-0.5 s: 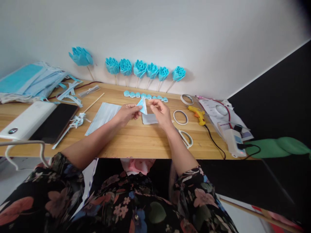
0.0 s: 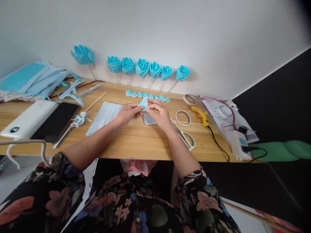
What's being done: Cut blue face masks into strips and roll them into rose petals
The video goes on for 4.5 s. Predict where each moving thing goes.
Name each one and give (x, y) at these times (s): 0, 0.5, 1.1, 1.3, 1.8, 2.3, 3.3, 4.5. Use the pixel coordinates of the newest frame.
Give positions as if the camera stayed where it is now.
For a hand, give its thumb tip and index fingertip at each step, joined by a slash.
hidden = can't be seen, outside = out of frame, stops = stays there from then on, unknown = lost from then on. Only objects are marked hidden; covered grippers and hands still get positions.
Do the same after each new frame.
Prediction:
folded blue mask petal: (143, 104) (145, 105) (146, 109) (146, 110) (145, 110) (145, 110) (145, 108) (144, 107)
left hand: (146, 107)/(141, 112) (148, 108)/(142, 114) (150, 112)/(143, 117) (151, 114)/(143, 118) (149, 112)/(143, 116) (149, 110)/(144, 115) stops
right hand: (146, 110)/(146, 111) (146, 109)/(147, 104) (146, 108)/(146, 110) (146, 108)/(147, 109) (149, 108)/(145, 109) (150, 108)/(143, 108) (148, 106)/(149, 110) (146, 108)/(147, 101)

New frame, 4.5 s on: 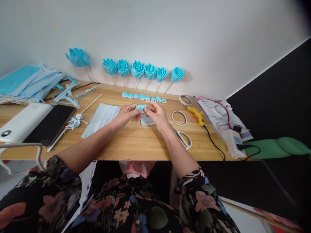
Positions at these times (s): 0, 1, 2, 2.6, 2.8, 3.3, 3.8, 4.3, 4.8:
folded blue mask petal: (141, 108) (141, 110) (141, 111) (143, 112) (144, 114) (144, 116) (145, 115) stops
left hand: (145, 109)/(141, 114) (145, 110)/(140, 114) (144, 113)/(140, 114) (145, 115)/(141, 116) (146, 116)/(142, 118) (147, 117)/(143, 120) (147, 117)/(143, 119) stops
right hand: (143, 109)/(144, 102) (142, 110)/(145, 113) (177, 115)/(175, 117) (172, 122)/(171, 123) (175, 122)/(173, 122) (151, 116)/(147, 115) (149, 117)/(145, 116) (148, 119)/(143, 117) (147, 115)/(142, 107)

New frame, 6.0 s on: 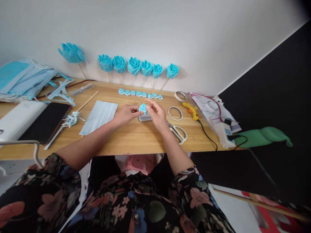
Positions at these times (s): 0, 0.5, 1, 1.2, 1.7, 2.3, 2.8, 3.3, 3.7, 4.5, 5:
left hand: (145, 113)/(139, 115) (144, 110)/(136, 113) (142, 108)/(137, 110) (142, 108)/(137, 111) (142, 108)/(138, 110) (143, 110)/(137, 113) (144, 109)/(138, 111) (141, 104)/(138, 109) (142, 108)/(137, 111) stops
right hand: (144, 107)/(143, 99) (147, 104)/(145, 97) (145, 108)/(143, 99) (144, 108)/(144, 99) (147, 105)/(145, 98) (148, 104)/(145, 99) (143, 111)/(141, 100) (144, 108)/(144, 99) (144, 109)/(143, 99) (169, 110)/(166, 108) (166, 117)/(164, 118)

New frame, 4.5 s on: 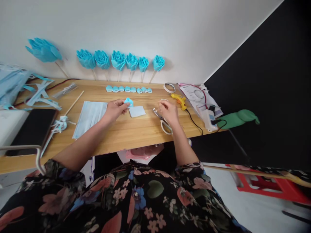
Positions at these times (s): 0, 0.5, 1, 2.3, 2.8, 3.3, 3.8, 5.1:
folded blue mask petal: (129, 102) (130, 103) (134, 108) (134, 110) (134, 108) (133, 107) (136, 109) (132, 104)
left hand: (131, 104)/(128, 107) (133, 104)/(129, 109) (136, 107)/(131, 114) (136, 107)/(132, 114) (137, 107)/(133, 114) (136, 110)/(131, 112) (136, 108)/(134, 109) (134, 104)/(131, 107)
right hand: (159, 104)/(156, 102) (157, 111)/(155, 112) (161, 107)/(158, 108) (138, 111)/(135, 111) (136, 107)/(133, 98) (136, 101)/(132, 97) (136, 103)/(135, 98) (135, 105)/(135, 98)

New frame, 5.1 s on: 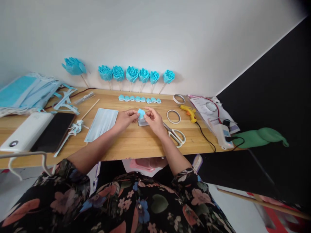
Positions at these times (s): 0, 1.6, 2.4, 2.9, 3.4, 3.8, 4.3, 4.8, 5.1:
folded blue mask petal: (141, 113) hidden (115, 98) stops
white rectangular mask piece: (143, 122) (143, 122) (143, 122) (146, 124) (144, 121) (145, 120) (149, 114) (140, 111) (141, 112)
right hand: (144, 115)/(144, 108) (175, 138)/(172, 132) (159, 122)/(156, 121) (145, 120)/(146, 120) (145, 118)/(145, 113) (149, 114)/(147, 115) (156, 109)/(153, 110) (151, 113)/(148, 108) (146, 116)/(146, 115)

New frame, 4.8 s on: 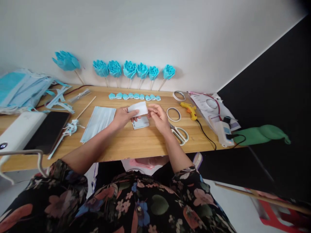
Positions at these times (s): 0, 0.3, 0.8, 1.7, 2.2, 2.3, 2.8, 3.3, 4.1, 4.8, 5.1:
white rectangular mask piece: (138, 109) (139, 110) (143, 120) (141, 112) (139, 107) (139, 108) (140, 108) (141, 111) (142, 108) stops
left hand: (141, 110)/(138, 116) (143, 111)/(140, 116) (145, 117)/(140, 123) (143, 114)/(139, 117) (142, 110)/(139, 114) (142, 110)/(140, 115) (145, 114)/(139, 115) (143, 114)/(140, 115) (142, 111)/(138, 116) (140, 108)/(137, 113) (139, 108)/(138, 113)
right hand: (150, 111)/(147, 105) (145, 114)/(144, 113) (144, 114)/(143, 111) (149, 111)/(147, 108) (146, 113)/(145, 112) (147, 112)/(146, 112) (148, 111)/(147, 112) (144, 114)/(145, 102) (143, 115)/(143, 104) (143, 115)/(143, 106) (143, 115)/(142, 108)

